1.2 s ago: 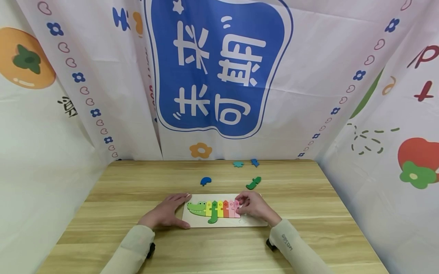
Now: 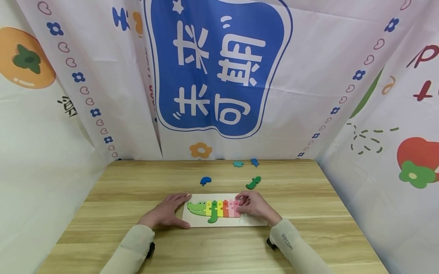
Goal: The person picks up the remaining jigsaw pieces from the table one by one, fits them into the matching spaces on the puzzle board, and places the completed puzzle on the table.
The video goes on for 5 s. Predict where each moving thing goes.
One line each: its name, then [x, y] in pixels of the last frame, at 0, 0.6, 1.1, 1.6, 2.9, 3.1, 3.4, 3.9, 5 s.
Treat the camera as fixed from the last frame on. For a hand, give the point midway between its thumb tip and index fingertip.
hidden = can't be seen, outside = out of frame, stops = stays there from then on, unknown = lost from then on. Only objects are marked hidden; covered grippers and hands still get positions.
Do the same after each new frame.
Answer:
right hand: [230, 204] [239, 198] [249, 197] [250, 198] [245, 181] [246, 180] [245, 179] [247, 174] [248, 174]

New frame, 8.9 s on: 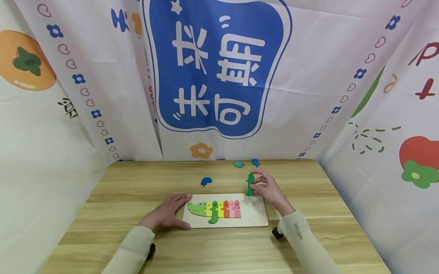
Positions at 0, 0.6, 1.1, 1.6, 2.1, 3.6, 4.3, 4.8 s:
dark green leg puzzle piece: [250, 185] [246, 197] [244, 210] stops
right hand: [245, 178] [239, 191] [237, 203] [236, 205] [236, 207] [243, 198] [249, 196] [251, 169]

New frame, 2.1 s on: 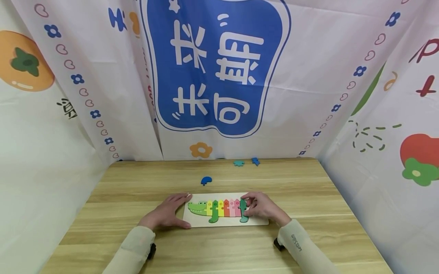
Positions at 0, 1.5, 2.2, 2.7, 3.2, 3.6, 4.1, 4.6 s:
blue puzzle piece: [256, 161] [256, 161] [256, 161] [256, 161] [257, 165] [261, 175] [259, 181] [258, 178]
right hand: [236, 206] [243, 198] [249, 195] [251, 168] [248, 168] [254, 178] [250, 182] [251, 177]

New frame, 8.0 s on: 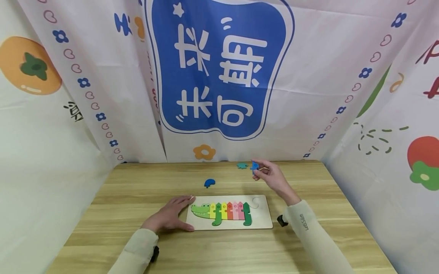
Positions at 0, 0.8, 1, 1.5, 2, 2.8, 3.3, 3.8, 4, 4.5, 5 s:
blue puzzle piece: [255, 167] [253, 195] [254, 202] [254, 210] stops
right hand: [247, 165] [246, 192] [246, 199] [245, 206] [245, 209] [247, 211] [247, 212] [247, 211] [249, 206] [254, 200] [251, 186]

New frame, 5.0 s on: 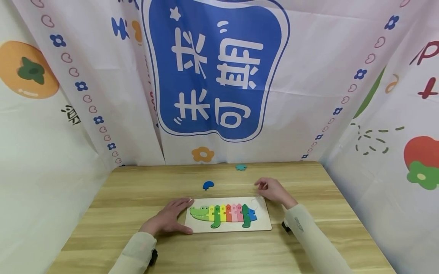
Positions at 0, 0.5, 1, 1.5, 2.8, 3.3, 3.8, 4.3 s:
teal puzzle piece: [241, 167] [239, 168] [251, 182] [253, 185] [254, 175] [253, 177] stops
right hand: [250, 188] [233, 171] [244, 183] [244, 185] [247, 171] [245, 174] stops

